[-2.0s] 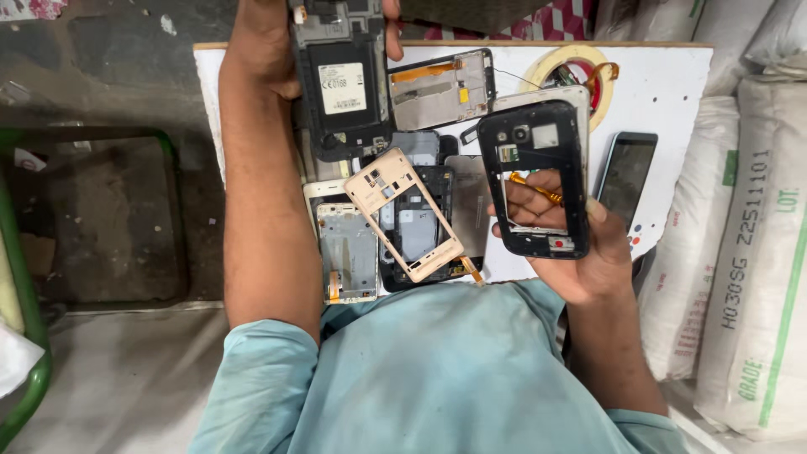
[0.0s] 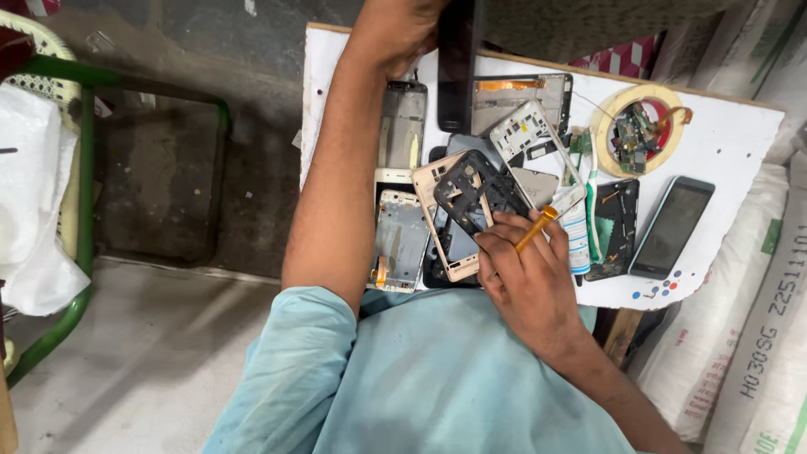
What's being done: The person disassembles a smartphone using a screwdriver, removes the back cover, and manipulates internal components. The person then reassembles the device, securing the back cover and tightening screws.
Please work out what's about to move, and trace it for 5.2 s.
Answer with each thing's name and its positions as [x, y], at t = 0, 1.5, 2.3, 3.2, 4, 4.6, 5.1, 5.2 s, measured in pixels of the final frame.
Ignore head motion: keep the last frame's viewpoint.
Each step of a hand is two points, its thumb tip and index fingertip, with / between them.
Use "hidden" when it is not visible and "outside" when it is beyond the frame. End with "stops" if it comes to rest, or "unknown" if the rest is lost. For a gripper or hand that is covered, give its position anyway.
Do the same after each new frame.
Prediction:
black Samsung smartphone: [458, 53] [486, 66] [460, 54] [507, 71] [526, 104] [529, 74] [528, 87] [530, 90]
black phone back frame: [484, 199] [533, 124] [492, 65] [513, 72] [526, 105] [530, 75] [528, 88] [530, 91]
orange screwdriver: [532, 232] [594, 121] [581, 83] [604, 74] [614, 80] [628, 92] [642, 104] [629, 103]
left hand: outside [495, 7]/outside [442, 13]/outside [490, 45]/outside [464, 128]/[568, 7] [484, 105]/outside [484, 116]/outside [487, 117]/outside
right hand: [483, 253]/[482, 238] [575, 127]/[582, 109] [509, 101]/[526, 67] [530, 105]/[544, 65] [556, 119]/[580, 91] [660, 125]/[694, 104] [497, 168]/[613, 71] [483, 151]/[594, 65]

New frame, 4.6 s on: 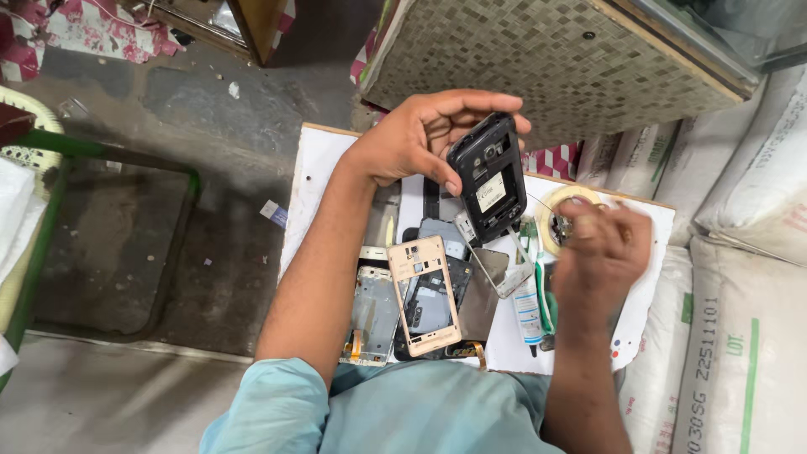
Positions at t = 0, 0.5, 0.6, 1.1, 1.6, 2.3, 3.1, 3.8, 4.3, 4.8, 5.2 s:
black Samsung smartphone: [489, 180] [488, 190] [489, 191] [496, 188] [496, 176] [502, 185] [500, 188] [490, 184] [503, 197] [487, 190] [501, 184]
black phone back frame: [489, 180] [488, 190] [489, 191] [498, 188] [500, 175] hidden hidden hidden [503, 197] [487, 190] [501, 184]
orange screwdriver: [562, 197] [573, 207] [564, 206] [555, 204] [545, 185] [572, 196] [602, 208] [653, 242] [586, 218] [591, 236] [617, 234]
left hand: [454, 202]/[515, 102] [455, 210]/[518, 119] [458, 211]/[515, 123] [475, 202]/[516, 120] [495, 181]/[522, 102] [489, 164]/[505, 123] [491, 161]/[499, 134] [466, 148]/[479, 119] [472, 177]/[480, 156] [466, 186]/[477, 167] [452, 157]/[447, 131]
right hand: [588, 222]/[610, 208] [464, 250]/[550, 182] [452, 235]/[536, 176] [467, 222]/[526, 172] [474, 214]/[514, 160] [515, 207]/[496, 165] [527, 214]/[544, 204] [638, 265]/[633, 239] [495, 213]/[527, 199] [502, 218]/[522, 209] [541, 229]/[568, 219]

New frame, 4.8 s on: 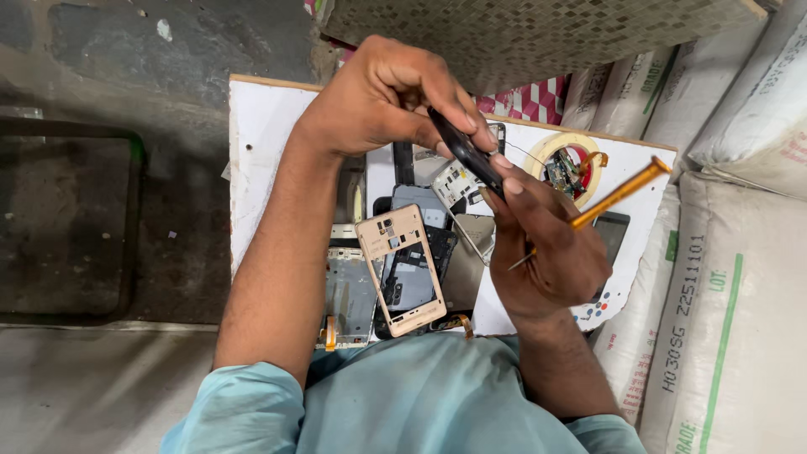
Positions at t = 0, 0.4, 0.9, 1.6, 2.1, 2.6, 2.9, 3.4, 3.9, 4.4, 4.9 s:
black Samsung smartphone: [469, 154] [487, 145] [495, 131] [509, 126] [529, 145] [497, 161] [478, 154] [504, 145] [497, 148] [477, 178] [476, 180]
black phone back frame: [469, 154] [487, 145] hidden hidden hidden [497, 164] [478, 156] [504, 145] [497, 148] [477, 178] [476, 180]
orange screwdriver: [598, 209] [627, 201] [633, 187] [656, 203] [674, 193] [619, 184] [621, 189] [593, 165] [553, 179] [567, 137] [569, 131]
left hand: [443, 149]/[455, 125] [424, 113]/[415, 79] [433, 105]/[403, 82] [431, 65]/[423, 84] [449, 152]/[486, 80] [442, 165]/[456, 136] [455, 174]/[466, 148] [469, 140]/[495, 101] [473, 118]/[474, 115] [480, 141]/[480, 132] [479, 125]/[473, 129]
right hand: [489, 189]/[514, 179] [535, 198]/[567, 184] [543, 189]/[577, 175] [532, 189]/[565, 175] [590, 197]/[606, 184] [508, 203]/[548, 181] [524, 185]/[541, 175] [534, 169]/[545, 156] [536, 162]/[524, 159] [544, 143]/[533, 137] [542, 139]/[531, 140]

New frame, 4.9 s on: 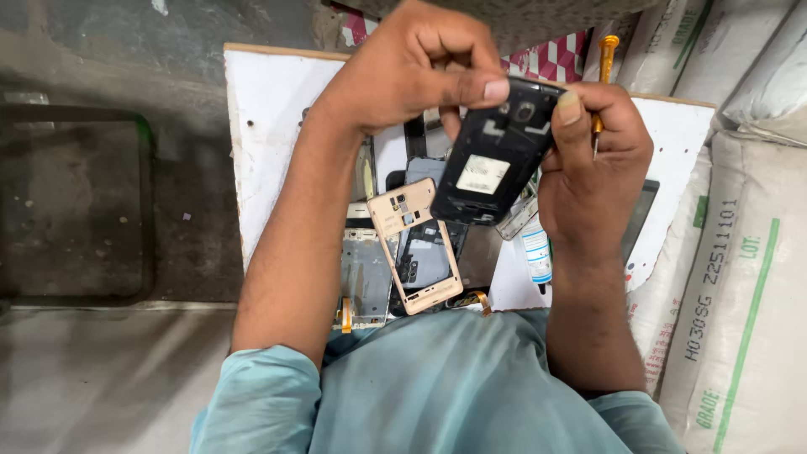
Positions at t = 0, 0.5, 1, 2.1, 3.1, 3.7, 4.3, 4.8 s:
black Samsung smartphone: [496, 151] [503, 162] [626, 258] [510, 196] [475, 197] [467, 193] [443, 191] [446, 200]
black phone back frame: [496, 151] [503, 162] [626, 258] [510, 196] [475, 197] [467, 193] [443, 191] [446, 200]
orange screwdriver: [601, 91] [620, 100] [741, 213] [640, 133] [795, 200] outside [670, 234] [634, 255]
left hand: [499, 89]/[491, 94] [497, 125]/[495, 105] outside [469, 162]/[511, 112] [457, 174]/[464, 161] [448, 171]/[459, 158] [423, 164]/[436, 153] [428, 177]/[438, 168]
right hand: [569, 102]/[557, 104] [560, 118]/[567, 111] [663, 225]/[662, 210] [559, 159]/[568, 134] [746, 240]/[724, 193] [790, 270]/[773, 262] [642, 229]/[739, 221] [603, 249]/[688, 250]

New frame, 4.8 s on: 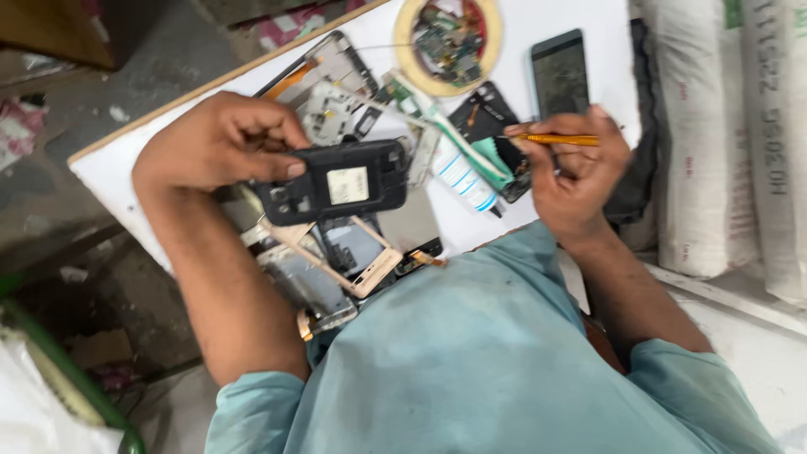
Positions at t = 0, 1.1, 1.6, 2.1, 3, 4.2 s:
black Samsung smartphone: [332, 182] [291, 106] [264, 90] [234, 72] [288, 114] [301, 114]
black phone back frame: [332, 182] [291, 106] [264, 90] [234, 72] [288, 114] [301, 114]
orange screwdriver: [552, 139] [515, 227] [391, 251] [391, 277] [616, 178] [640, 98]
rose-gold phone frame: [333, 243] [333, 243] [333, 243] [294, 241] [555, 86] [548, 94]
left hand: [297, 172]/[305, 157] [226, 91]/[219, 73] unknown
right hand: [528, 144]/[595, 107] [482, 243]/[493, 207] [388, 282]/[364, 264] [384, 289]/[380, 289] [567, 164]/[581, 177] [633, 35]/[621, 20]

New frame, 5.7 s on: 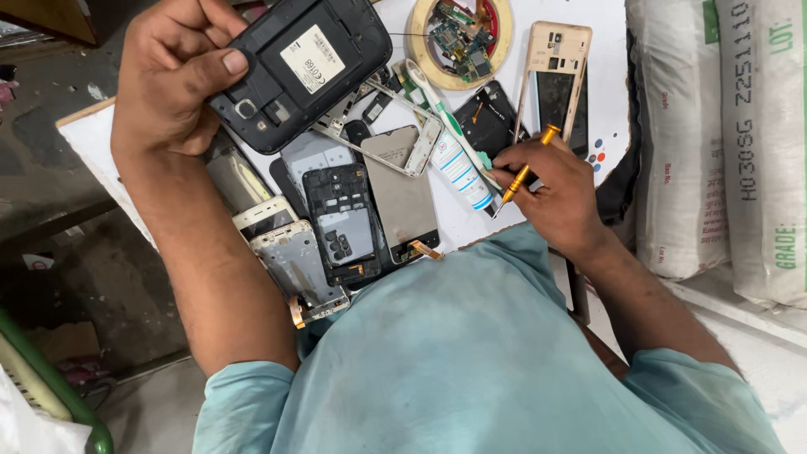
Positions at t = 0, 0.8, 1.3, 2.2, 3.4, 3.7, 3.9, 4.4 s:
orange screwdriver: [525, 172] [531, 185] [468, 228] [500, 217] [490, 200] [486, 198] [494, 191] [501, 204]
small green cloth: [492, 170] [476, 188] [432, 197] [455, 201] [443, 203] stops
white and blue glue tube: [462, 172] [462, 172] [462, 172] [462, 172] [445, 169] [443, 176] [450, 175] [450, 177]
left hand: [246, 56]/[242, 36] [241, 61]/[223, 52] [243, 61]/[196, 71] [236, 58]/[217, 49] stops
right hand: [492, 177]/[502, 162] [492, 194]/[492, 166] [469, 235]/[447, 217] [476, 213]/[473, 208] [455, 208]/[468, 194] [452, 214]/[463, 192] [457, 212]/[472, 185] [448, 222]/[475, 195]

